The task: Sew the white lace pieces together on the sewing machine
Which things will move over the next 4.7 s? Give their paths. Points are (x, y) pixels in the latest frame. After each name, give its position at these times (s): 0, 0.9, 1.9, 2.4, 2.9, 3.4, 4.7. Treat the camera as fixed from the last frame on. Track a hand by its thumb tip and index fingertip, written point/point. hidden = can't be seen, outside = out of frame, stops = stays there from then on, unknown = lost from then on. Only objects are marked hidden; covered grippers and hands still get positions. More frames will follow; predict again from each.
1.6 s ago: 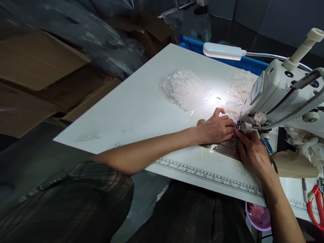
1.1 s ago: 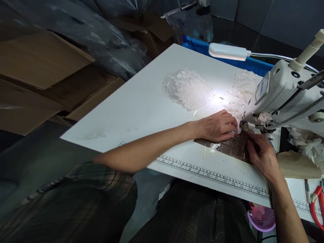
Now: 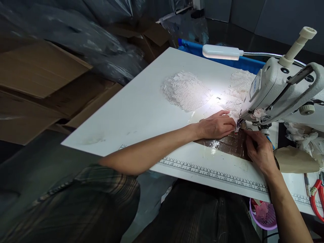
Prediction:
white lace piece: (229, 117) (228, 117) (228, 113) (229, 111) (228, 108) (235, 99) (232, 109)
left hand: (233, 128)/(233, 131) (232, 132)/(232, 134) (230, 135)/(234, 131) (230, 136)/(236, 127) (231, 125)/(237, 126) (242, 102)/(243, 102) (210, 116)/(208, 117)
right hand: (247, 137)/(241, 130) (242, 139)/(234, 131) (242, 135)/(239, 131) (250, 132)/(250, 129) (253, 139)/(251, 133) (247, 141)/(245, 135) (246, 139)/(244, 133)

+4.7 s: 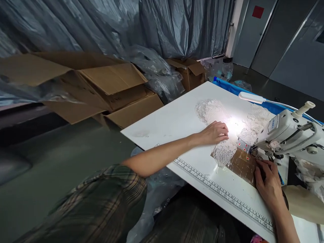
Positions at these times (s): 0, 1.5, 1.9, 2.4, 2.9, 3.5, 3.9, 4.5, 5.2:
white lace piece: (224, 149) (238, 158) (237, 156) (238, 156) (238, 155) (238, 157) (238, 156) (238, 154) (240, 150)
left hand: (228, 137)/(225, 138) (245, 163)/(247, 157) (244, 164)/(246, 162) (242, 163)/(241, 163) (238, 169)/(240, 162) (239, 170)/(243, 164) (238, 169)/(241, 165) (240, 164)/(240, 159) (246, 155)/(245, 156)
right hand: (256, 166)/(254, 160) (250, 160)/(249, 162) (248, 166)/(243, 162) (252, 165)/(245, 156) (251, 165)/(246, 156) (254, 164)/(249, 155) (252, 170)/(243, 163) (250, 172)/(240, 165) (250, 170)/(242, 160)

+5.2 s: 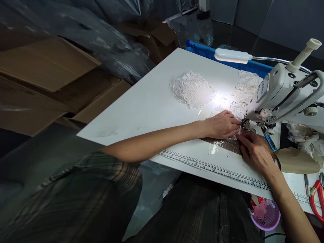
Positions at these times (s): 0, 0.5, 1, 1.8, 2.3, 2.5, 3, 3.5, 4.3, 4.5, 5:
white lace piece: (230, 126) (230, 124) (231, 123) (230, 123) (229, 120) (229, 120) (231, 120) (231, 120) (230, 118) stops
left hand: (237, 130)/(236, 131) (236, 129)/(239, 130) (236, 130)/(239, 130) (237, 130)/(238, 131) (238, 126)/(238, 129) (238, 125)/(238, 127) (236, 121)/(235, 123) (238, 128)/(238, 130) (239, 128)/(236, 131) (237, 131)/(236, 133) (236, 133)/(234, 134)
right hand: (243, 144)/(234, 136) (243, 142)/(235, 135) (242, 142)/(235, 135) (243, 141)/(235, 134) (242, 139)/(236, 131) (243, 138)/(238, 129) (251, 137)/(246, 127) (250, 137)/(245, 128) (250, 137)/(244, 131) (251, 136)/(245, 131) (246, 138)/(238, 130)

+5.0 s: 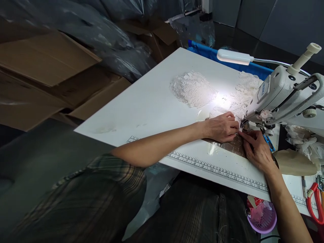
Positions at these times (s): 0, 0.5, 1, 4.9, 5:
white lace piece: (228, 118) (230, 116) (230, 114) (236, 112) (236, 112)
left hand: (235, 134)/(234, 135) (234, 136)/(234, 133) (235, 136)/(236, 130) (204, 81)/(199, 75) (204, 82)/(198, 74)

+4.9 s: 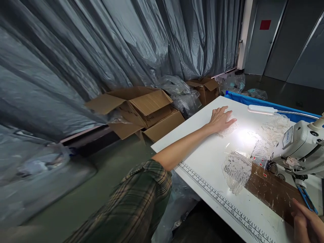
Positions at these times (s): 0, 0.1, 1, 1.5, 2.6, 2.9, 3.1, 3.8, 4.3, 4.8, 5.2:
white lace piece: (237, 171) (237, 171) (237, 170) (255, 212) (247, 178) (247, 182) (246, 180) (248, 164) (253, 165) (253, 168) (254, 168)
left hand: (235, 120)/(231, 115) (234, 120)/(230, 113) (244, 154)/(238, 155) (270, 206)/(273, 203) (264, 175)/(262, 175) (265, 180)/(268, 177) (263, 172)/(260, 173) (266, 160)/(268, 158) (257, 175)/(256, 177) (258, 176)/(258, 178) (259, 175)/(260, 179)

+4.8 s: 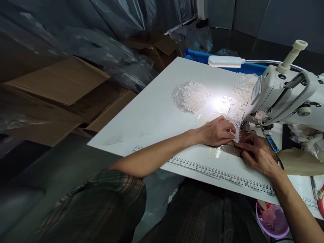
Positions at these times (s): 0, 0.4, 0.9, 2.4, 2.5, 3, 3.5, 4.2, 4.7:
white lace piece: (229, 133) (229, 132) (230, 133) (231, 132) (231, 133) (230, 129) (231, 128) (230, 128) (230, 126)
left hand: (233, 138)/(233, 140) (233, 138)/(234, 141) (233, 139)/(235, 142) (235, 140)/(238, 131) (236, 139)/(238, 131) (237, 134)/(239, 129) (235, 134)/(241, 130) (237, 134)/(238, 136) (236, 133)/(239, 133)
right hand: (243, 149)/(232, 145) (243, 149)/(232, 146) (243, 149)/(232, 146) (244, 146)/(234, 142) (244, 146)/(234, 142) (244, 145)/(235, 139) (244, 143)/(236, 139) (244, 143)/(235, 139) (244, 142)/(236, 135)

